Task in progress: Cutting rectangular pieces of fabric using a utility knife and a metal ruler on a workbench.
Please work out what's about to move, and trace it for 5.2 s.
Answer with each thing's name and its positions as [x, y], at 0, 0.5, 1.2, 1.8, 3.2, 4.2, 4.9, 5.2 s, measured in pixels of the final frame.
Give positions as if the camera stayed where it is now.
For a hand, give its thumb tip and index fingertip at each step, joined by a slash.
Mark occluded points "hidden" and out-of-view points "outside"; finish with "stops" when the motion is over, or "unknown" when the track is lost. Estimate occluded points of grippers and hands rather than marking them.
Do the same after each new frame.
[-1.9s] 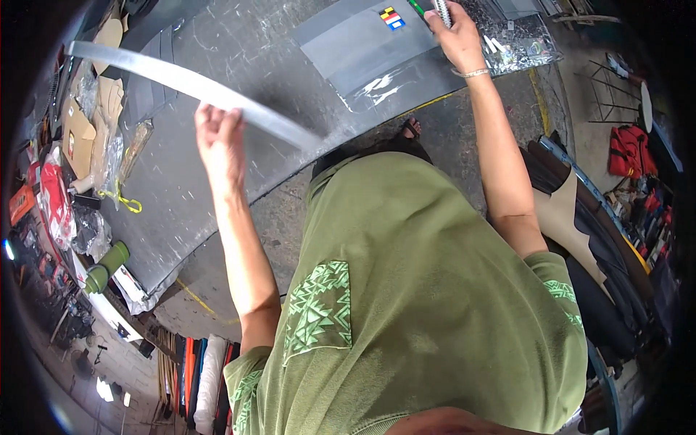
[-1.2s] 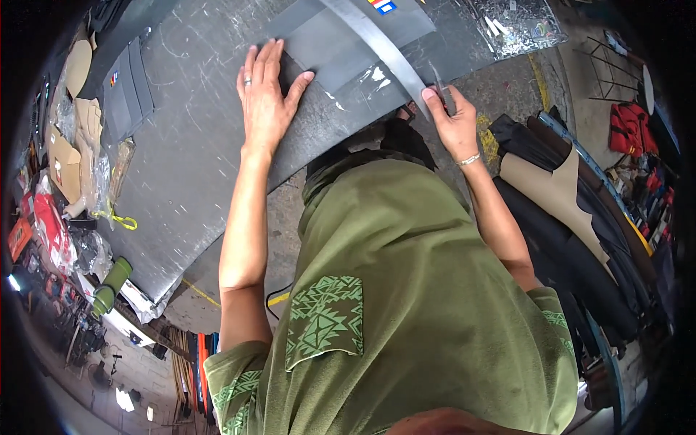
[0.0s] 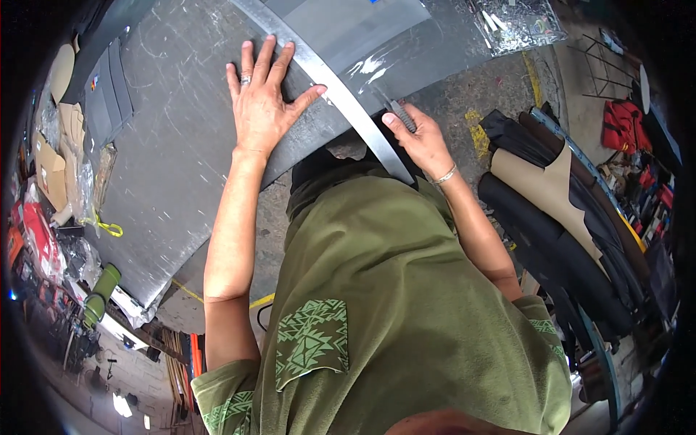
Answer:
long metal ruler: [315, 67] [306, 62] [306, 60] [308, 60] [303, 61] [308, 62] [300, 54] [301, 54]
utility knife: [398, 111] [384, 106] [383, 100] [386, 99] [390, 103] stops
left hand: [328, 90]/[295, 46] [310, 68]/[268, 30] stops
right hand: [387, 118]/[397, 121] [374, 121]/[376, 126] [372, 120]/[375, 122] [370, 118]/[379, 125] [373, 120]/[380, 126] [372, 117]/[382, 127] [375, 115]/[381, 121] [377, 117]/[385, 126]

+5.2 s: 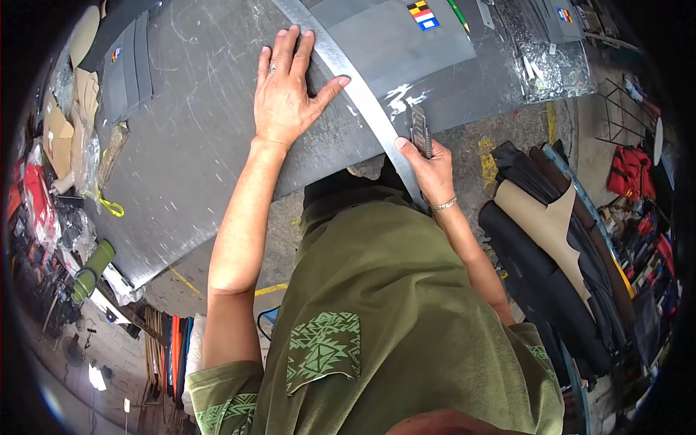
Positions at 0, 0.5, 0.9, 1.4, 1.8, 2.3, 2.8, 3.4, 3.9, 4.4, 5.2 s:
long metal ruler: [339, 65] [340, 65] [343, 71] [347, 74] [344, 73] [344, 73] [352, 76] hidden hidden hidden [359, 83]
utility knife: [420, 129] [419, 130] [418, 129] [418, 129] [418, 129] [420, 128] [422, 129] [395, 109] [390, 108] stops
left hand: [351, 82]/[313, 35] [351, 82]/[313, 35] [352, 84]/[313, 33] [354, 91]/[315, 33] [356, 91]/[312, 35] [359, 90]/[338, 57] [368, 97]/[338, 48] unknown
right hand: [403, 142]/[408, 152] [402, 142]/[407, 150] [399, 143]/[405, 151] [399, 143]/[405, 151] [398, 142]/[407, 153] [402, 139]/[404, 140] [408, 142]/[413, 146] [412, 135]/[405, 97] [408, 135]/[398, 96] stops

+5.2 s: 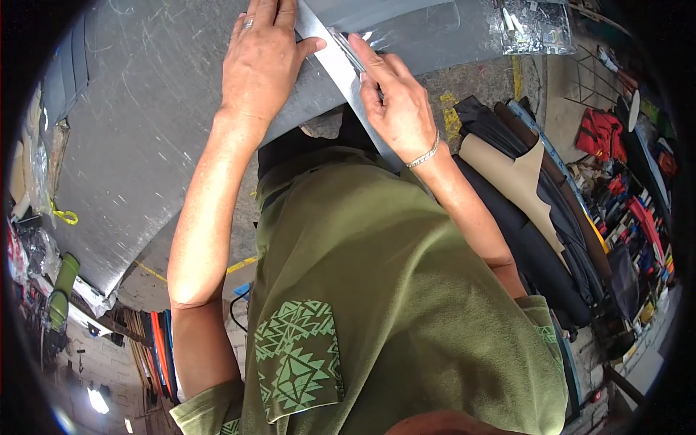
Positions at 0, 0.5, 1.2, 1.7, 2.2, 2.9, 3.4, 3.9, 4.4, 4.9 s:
utility knife: [349, 53] [347, 52] [346, 50] [347, 51] [349, 53] [456, 77] [389, 27] outside [324, 12] [323, 16]
right hand: [372, 83]/[360, 39] [370, 81]/[358, 39] [377, 79]/[352, 35] [380, 83]/[355, 38] [380, 83]/[354, 36] [530, 118]/[424, 27] outside outside outside outside

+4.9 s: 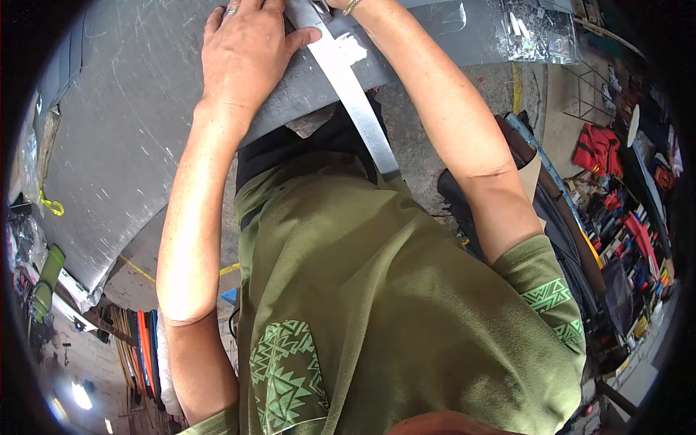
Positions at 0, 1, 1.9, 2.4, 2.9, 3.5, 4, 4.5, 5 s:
long metal ruler: [312, 27] [314, 28] [318, 27] [301, 26] [305, 18] outside outside outside outside
utility knife: [321, 8] [321, 11] [327, 11] outside [495, 83] [374, 97] [450, 113] stops
left hand: [313, 34]/outside [313, 36]/outside [316, 34]/outside [329, 30]/outside [318, 32]/outside [307, 10]/outside [296, 8]/outside [289, 37]/outside [245, 36]/outside

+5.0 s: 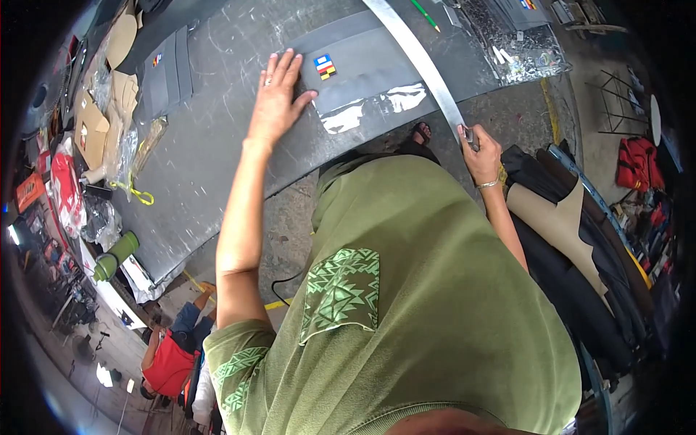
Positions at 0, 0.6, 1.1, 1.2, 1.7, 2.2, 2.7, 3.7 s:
long metal ruler: [405, 38] [331, 70] [330, 77] [333, 77] stops
utility knife: [470, 136] [400, 138] [403, 152] [405, 151] [401, 143] [404, 138] stops
gray fabric panel with flag patch and clear plastic: [357, 71] [372, 58] stops
left hand: [320, 92]/[306, 56] [340, 100]/[308, 67] [336, 85]/[303, 50] [334, 83]/[305, 50] [343, 101]/[302, 51] unknown
right hand: [466, 136]/[473, 132] [394, 138]/[407, 138] [392, 153]/[399, 148] [393, 149]/[400, 148] [387, 141]/[398, 140] [386, 139]/[393, 142] [387, 137]/[394, 143] [390, 138]/[398, 144]

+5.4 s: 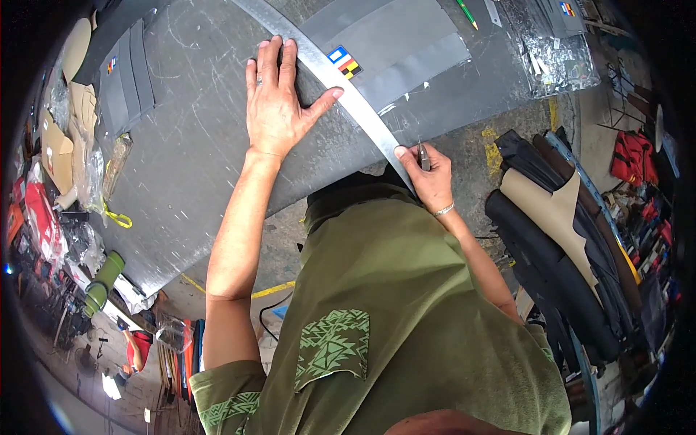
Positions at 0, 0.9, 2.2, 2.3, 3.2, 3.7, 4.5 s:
utility knife: [422, 156] [422, 151] [423, 155] [422, 154] [448, 156] [339, 55] [330, 50]
left hand: [345, 95]/[293, 44] [347, 93]/[310, 55] [347, 95]/[313, 56] [347, 95]/[312, 56] [355, 97]/[312, 52] [353, 97]/[316, 49] unknown
right hand: [402, 151]/[408, 155] [403, 151]/[410, 153] [402, 152]/[410, 157] [402, 151]/[410, 157] [429, 156]/[447, 144] [364, 78]/[351, 44] [355, 71]/[338, 40]

